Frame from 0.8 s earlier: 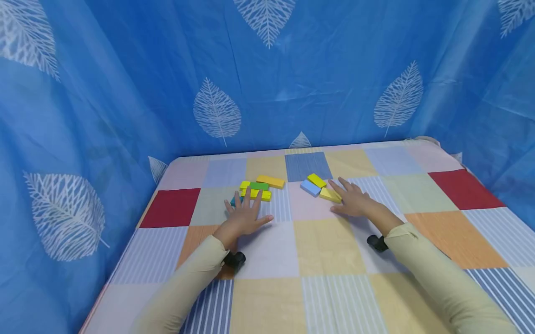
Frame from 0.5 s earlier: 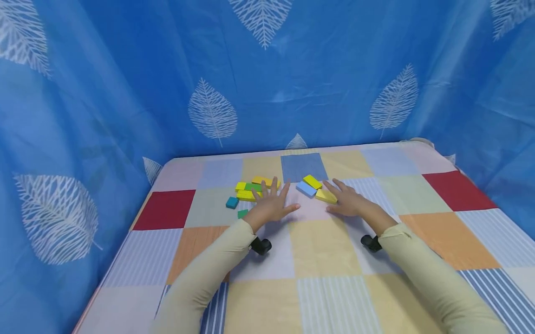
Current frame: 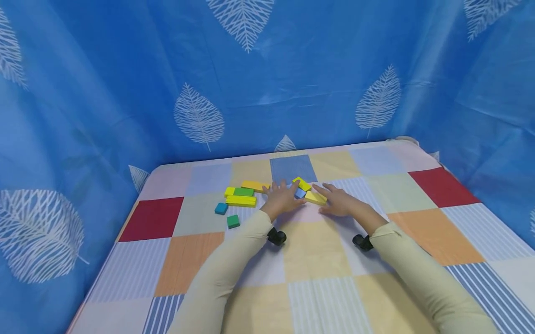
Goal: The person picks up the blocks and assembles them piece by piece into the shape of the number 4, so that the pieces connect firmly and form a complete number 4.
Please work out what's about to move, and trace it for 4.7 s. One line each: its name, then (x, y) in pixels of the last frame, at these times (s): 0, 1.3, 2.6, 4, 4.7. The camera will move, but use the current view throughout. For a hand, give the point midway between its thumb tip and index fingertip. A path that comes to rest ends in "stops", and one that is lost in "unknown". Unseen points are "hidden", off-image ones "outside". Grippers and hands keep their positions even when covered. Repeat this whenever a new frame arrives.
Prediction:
light blue rectangular block: (298, 193) (285, 202) (274, 231) stops
pale yellow rectangular block: (315, 198) (307, 216) (282, 258) stops
left hand: (305, 191) (292, 203) (275, 232) stops
right hand: (319, 198) (310, 218) (288, 264) (282, 265) (283, 266)

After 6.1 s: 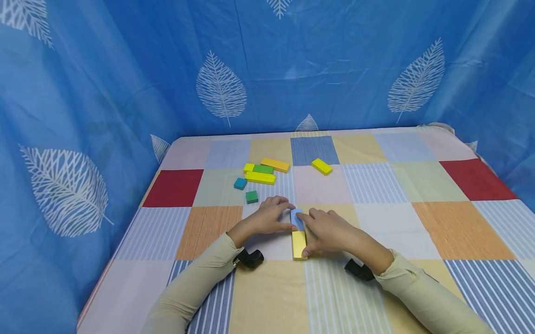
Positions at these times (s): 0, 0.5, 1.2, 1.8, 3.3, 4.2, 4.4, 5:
small green square block: (252, 197) (252, 197) (252, 196) (251, 196) (287, 199) (296, 204) stops
left hand: (298, 219) (298, 220) (277, 199) (259, 196) (290, 198) (297, 201) stops

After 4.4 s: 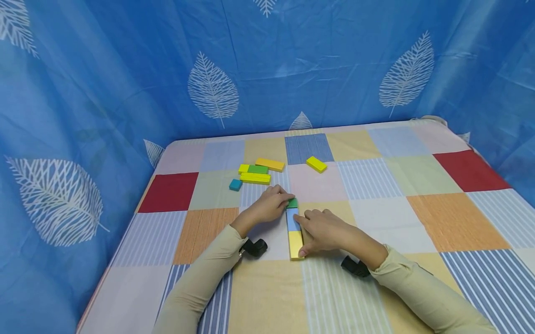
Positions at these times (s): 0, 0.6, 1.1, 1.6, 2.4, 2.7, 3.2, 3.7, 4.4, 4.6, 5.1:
short bright yellow block: (317, 164) (317, 164) (317, 164) (317, 164) (317, 164) (317, 164) (313, 164) (314, 164) (309, 191) (309, 198) (306, 203)
left hand: (293, 201) (293, 202) (296, 217) (296, 222) stops
right hand: (298, 237) (298, 237) (299, 236) (299, 236) (302, 213) (308, 176) (313, 161) (320, 166) (315, 191) (315, 200) (312, 204)

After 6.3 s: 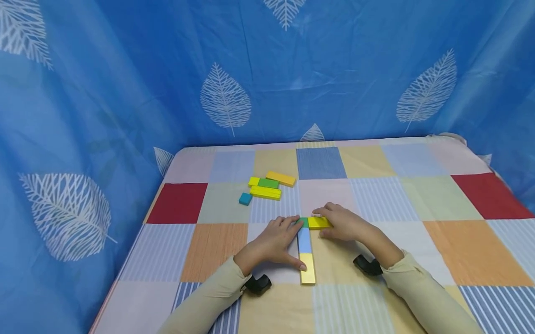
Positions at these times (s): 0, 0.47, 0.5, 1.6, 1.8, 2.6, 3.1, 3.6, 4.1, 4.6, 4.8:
left hand: (307, 244) (307, 244) (307, 244) (300, 238) (278, 214) (265, 183) (267, 195) (269, 197) (274, 196) stops
right hand: (319, 225) (309, 243) (309, 244) (306, 250) stops

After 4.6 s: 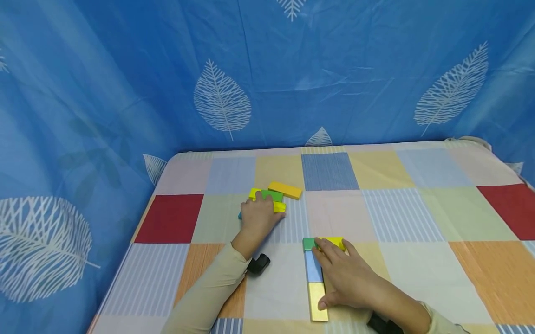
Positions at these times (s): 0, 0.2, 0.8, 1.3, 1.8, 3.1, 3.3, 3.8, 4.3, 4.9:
long bright yellow block: (273, 206) (272, 206) (275, 208) (290, 215) (305, 218) (308, 219) (309, 219) (310, 218) hidden hidden
left hand: (277, 210) (279, 209) (281, 212) (295, 220) (309, 223) (311, 226) stops

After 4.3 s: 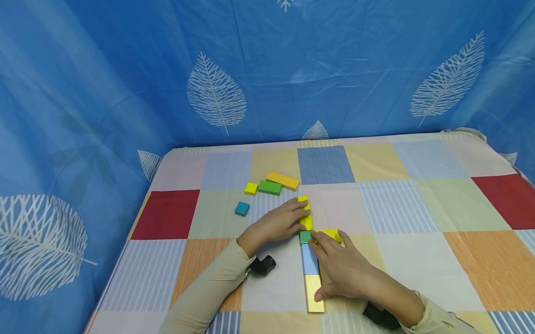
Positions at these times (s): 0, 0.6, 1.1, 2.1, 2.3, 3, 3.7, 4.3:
green rectangular block: (270, 187) (270, 187) (270, 187) (270, 187) (270, 187) (269, 187) (273, 198) (275, 218)

